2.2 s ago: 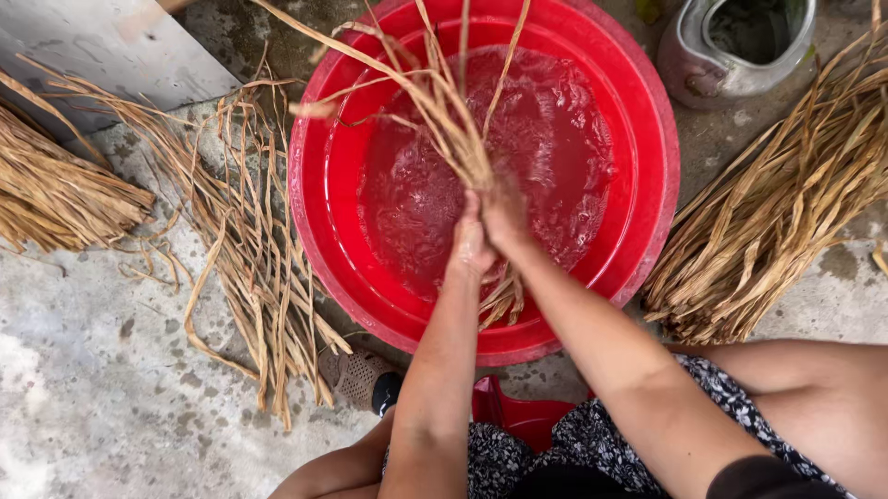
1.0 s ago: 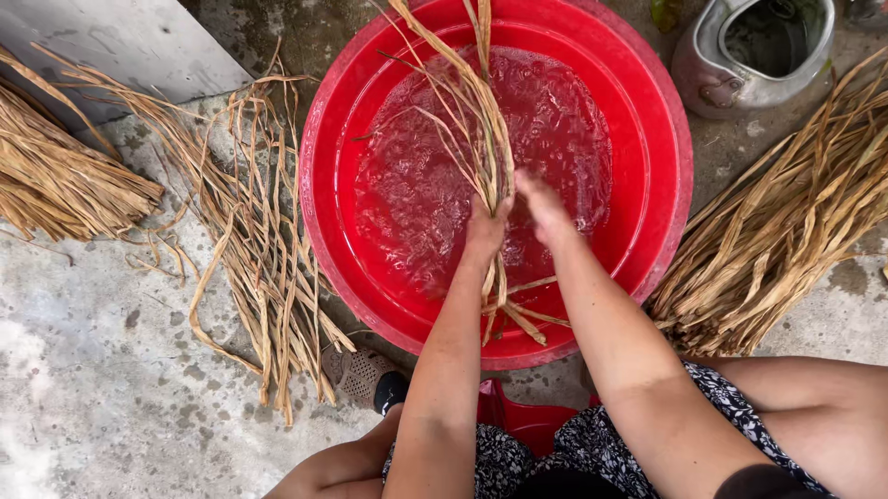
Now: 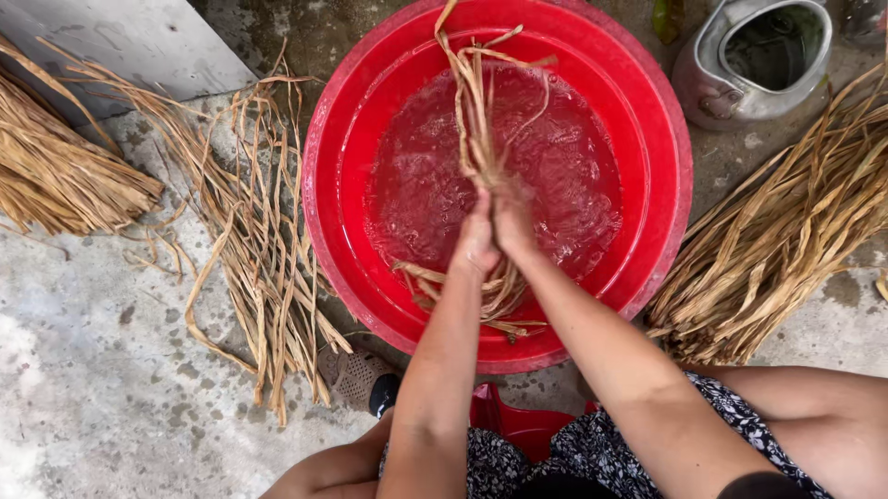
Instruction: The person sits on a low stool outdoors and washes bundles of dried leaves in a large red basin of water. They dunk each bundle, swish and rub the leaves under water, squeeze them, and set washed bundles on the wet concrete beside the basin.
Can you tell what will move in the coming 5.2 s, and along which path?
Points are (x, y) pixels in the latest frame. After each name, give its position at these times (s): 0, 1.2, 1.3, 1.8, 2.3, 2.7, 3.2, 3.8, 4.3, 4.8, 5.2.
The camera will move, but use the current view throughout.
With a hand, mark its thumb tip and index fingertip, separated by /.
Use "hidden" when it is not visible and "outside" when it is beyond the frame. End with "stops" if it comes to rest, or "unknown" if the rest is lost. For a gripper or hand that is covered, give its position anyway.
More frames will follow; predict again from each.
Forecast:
small bundle of dried leaves: (486, 173) (464, 230) (456, 237) (473, 243) (484, 264) (503, 201) (455, 178) (483, 178) (493, 174) (502, 176) (468, 166)
left hand: (476, 186)/(499, 189) (439, 186)/(460, 190) (443, 187)/(455, 176) (458, 195)/(483, 195) (455, 193)/(478, 197) (411, 113)/(414, 125) (453, 194)/(479, 194) (469, 191)/(488, 197) (520, 188)/(503, 187) (452, 182)/(436, 180) (461, 196)/(509, 186)
right hand: (476, 184)/(467, 178) (455, 205)/(448, 187) (447, 205)/(451, 173) (445, 206)/(444, 189) (466, 199)/(460, 203) (592, 132)/(567, 146) (461, 194)/(464, 165) (481, 181)/(501, 150) (514, 168)/(517, 151) (500, 205)/(496, 209) (475, 196)/(467, 193)

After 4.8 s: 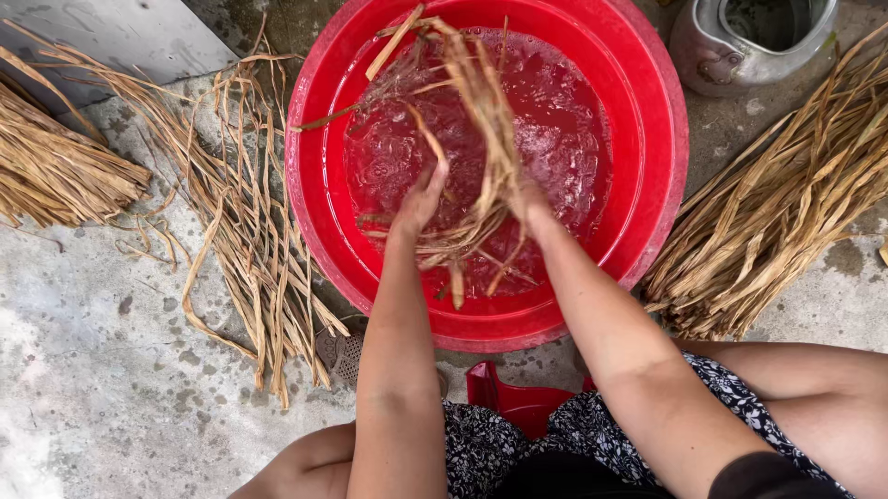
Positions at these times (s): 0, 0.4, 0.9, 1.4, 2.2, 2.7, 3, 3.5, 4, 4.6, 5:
small bundle of dried leaves: (497, 152) (462, 143) (429, 137) (456, 150) (432, 152) (427, 136) (437, 123) (450, 137) (442, 127) (459, 140) (431, 129)
left hand: (445, 160)/(430, 158) (455, 175)/(504, 163) (450, 167)/(475, 161) (441, 171)/(435, 171) (430, 177)/(442, 181) (450, 177)/(474, 178) (442, 170)/(462, 174) (468, 190)/(464, 194) (464, 184)/(485, 187) (473, 187)/(482, 193) (460, 185)/(481, 186)
right hand: (495, 183)/(492, 186) (468, 173)/(461, 171) (437, 198)/(426, 170) (548, 141)/(526, 150) (502, 187)/(511, 166) (455, 193)/(457, 171) (452, 183)/(455, 162) (529, 150)/(527, 158) (483, 173)/(488, 165) (506, 145)/(519, 144) (439, 208)/(448, 182)

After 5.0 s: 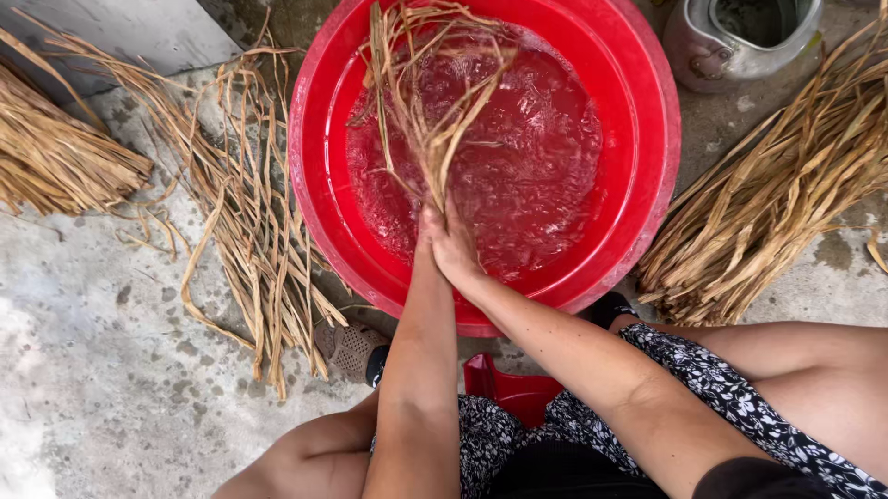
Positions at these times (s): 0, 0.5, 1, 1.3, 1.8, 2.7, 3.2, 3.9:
small bundle of dried leaves: (430, 125) (424, 120) (461, 125) (496, 150) (480, 152) (469, 159) (517, 112) (554, 69)
left hand: (458, 180)/(479, 182) (428, 175)/(451, 172) (509, 232)/(507, 207) (479, 180)/(479, 194) (473, 164)/(496, 167) (465, 183)/(472, 191) (476, 147)/(479, 128) (393, 178)/(364, 165)
right hand: (438, 201)/(446, 177) (438, 188)/(433, 184) (483, 149)/(511, 142) (500, 174)/(493, 177) (479, 152)/(473, 146) (459, 169)/(484, 155) (506, 98)/(494, 100) (555, 4)/outside

